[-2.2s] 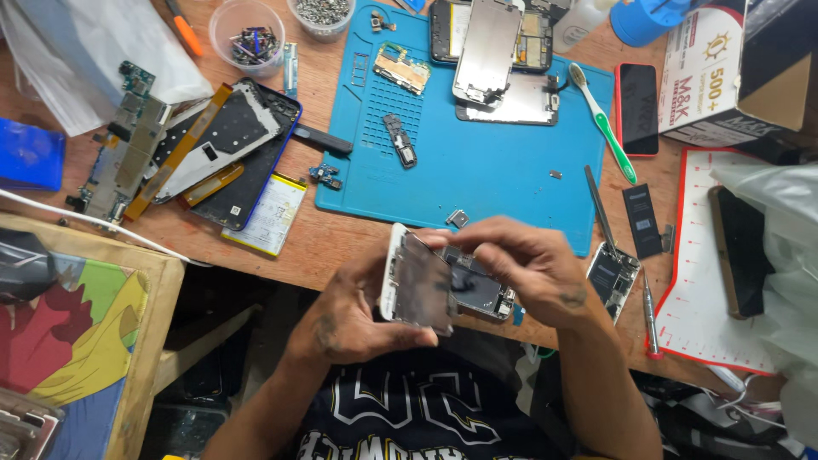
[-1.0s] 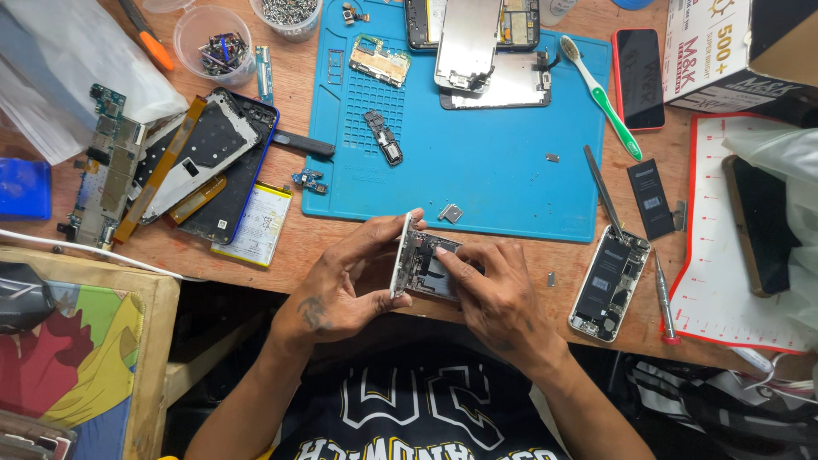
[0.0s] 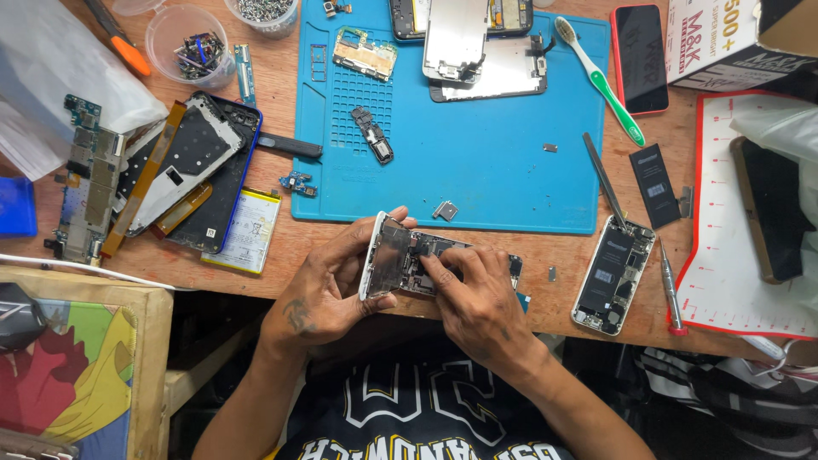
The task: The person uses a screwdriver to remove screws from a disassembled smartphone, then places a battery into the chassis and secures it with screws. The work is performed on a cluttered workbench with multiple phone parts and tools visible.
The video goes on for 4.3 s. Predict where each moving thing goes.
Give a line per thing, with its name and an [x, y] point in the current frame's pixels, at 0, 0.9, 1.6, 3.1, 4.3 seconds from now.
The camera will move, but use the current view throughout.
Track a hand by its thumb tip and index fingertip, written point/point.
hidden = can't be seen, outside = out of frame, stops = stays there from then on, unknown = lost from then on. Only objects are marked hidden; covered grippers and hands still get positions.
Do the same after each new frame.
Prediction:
white-framed phone screen assembly: [383, 259] [386, 267] [404, 278] [397, 270] [399, 268]
left hand: [399, 308]/[401, 220] [406, 308]/[405, 219] [412, 315]/[421, 224] stops

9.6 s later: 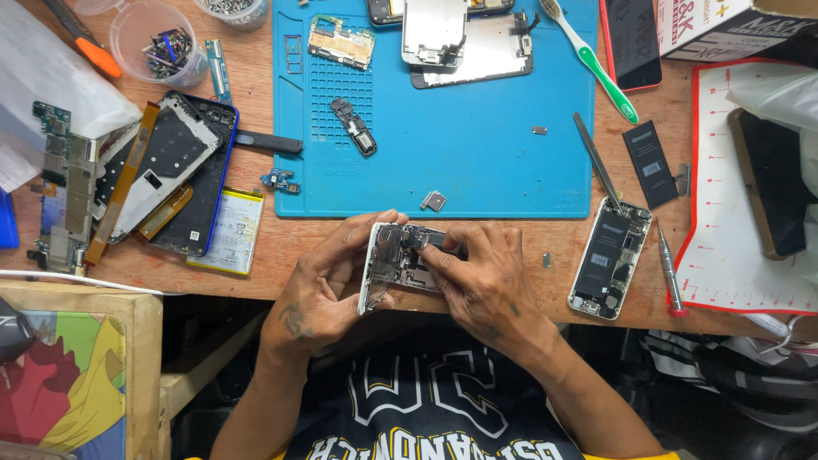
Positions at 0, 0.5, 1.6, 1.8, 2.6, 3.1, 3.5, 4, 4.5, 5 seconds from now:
right hand: [427, 272]/[419, 248] [424, 272]/[420, 245] [426, 277]/[421, 245] [427, 278]/[422, 246] [422, 277]/[420, 243] [423, 276]/[419, 243] [428, 273]/[419, 243] [427, 263]/[421, 231] [427, 264]/[418, 233] [432, 260]/[425, 228]

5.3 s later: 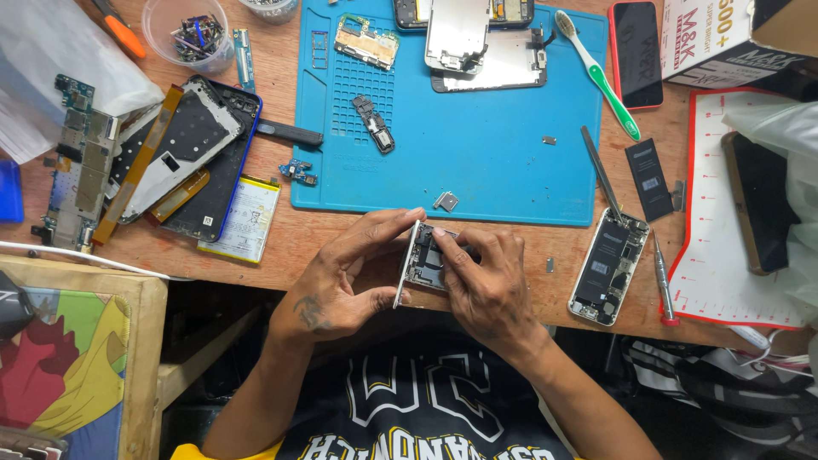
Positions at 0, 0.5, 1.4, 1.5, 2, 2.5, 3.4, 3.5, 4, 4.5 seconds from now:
white-framed phone screen assembly: [406, 263] [406, 263] [415, 270] [416, 271] [414, 277] [397, 283] stops
left hand: [408, 307]/[420, 215] [408, 306]/[421, 214] [406, 310]/[425, 216] [407, 312]/[424, 217] [404, 309]/[422, 223] [413, 314]/[410, 224] [405, 313]/[405, 223] [407, 314]/[407, 224] [403, 315]/[405, 226] [403, 312]/[400, 224]
right hand: [445, 264]/[436, 231] [445, 266]/[433, 233] [446, 274]/[433, 231] [446, 273]/[430, 232] [441, 306]/[459, 240] [445, 211]/[456, 190] [446, 214]/[458, 196] [442, 213]/[453, 197] [441, 215]/[447, 195] [452, 218]/[462, 209]

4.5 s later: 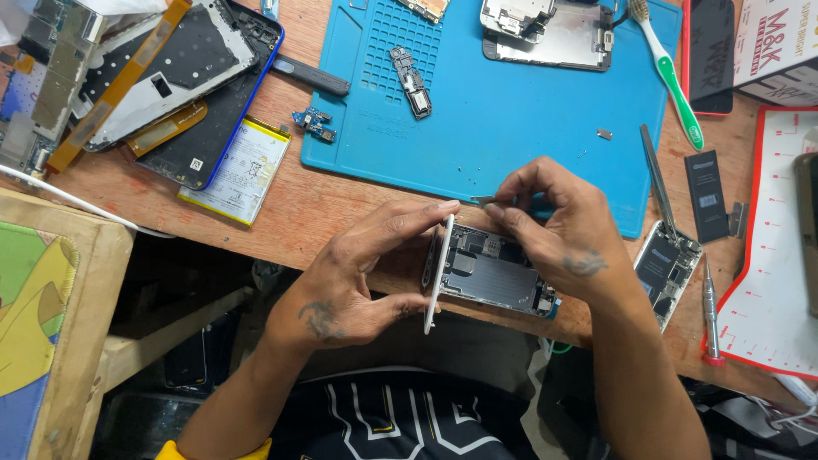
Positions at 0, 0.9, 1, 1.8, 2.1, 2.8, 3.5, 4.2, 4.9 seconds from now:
white-framed phone screen assembly: [437, 272] [449, 271] [448, 272] [448, 275] [448, 275] [452, 278] [460, 279] [471, 282] [460, 282]
silver screwdriver with red cap: [709, 312] [709, 312] [709, 312] [709, 312] [709, 312] [709, 312] [709, 312] [709, 312] [726, 300]
left hand: [432, 311]/[450, 205] [436, 315]/[458, 208] [435, 315]/[459, 206] [438, 315]/[458, 207] [436, 315]/[457, 206] [440, 318]/[457, 206] [445, 319]/[464, 210] [449, 319]/[473, 213] [457, 320]/[478, 211]
right hand: [492, 211]/[506, 202] [478, 242]/[466, 230] [475, 243]/[463, 227] [467, 243]/[458, 219] [471, 252]/[461, 235] [467, 298]/[465, 250] [461, 304]/[471, 263] [435, 317]/[462, 265] [726, 329]/[755, 324]

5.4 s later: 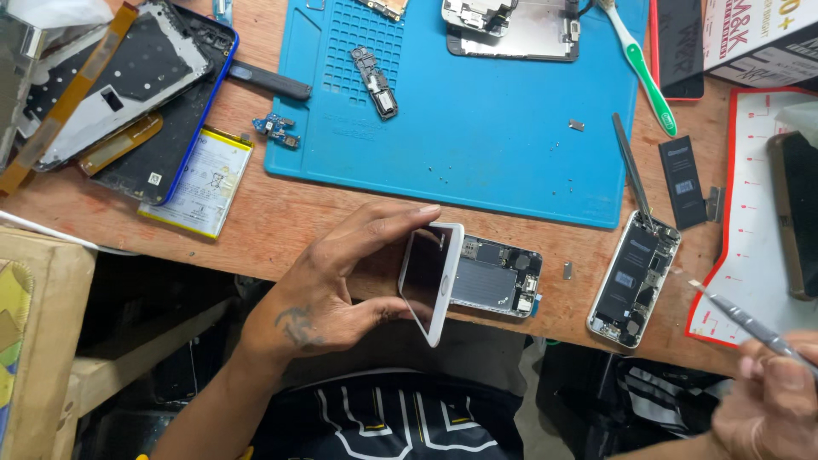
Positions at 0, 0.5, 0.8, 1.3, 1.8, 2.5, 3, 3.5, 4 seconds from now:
silver screwdriver with red cap: [751, 326] [593, 222] [522, 198] [535, 203] [523, 223] [521, 220] [520, 222] [453, 245] [447, 241]
right hand: [770, 350]/[765, 349] [573, 220]/[650, 196] [508, 199]/[552, 170] [524, 206]/[576, 184] [521, 223]/[557, 191] [519, 219]/[553, 188] [514, 224]/[554, 192] [463, 260]/[487, 221] [463, 248]/[469, 190]

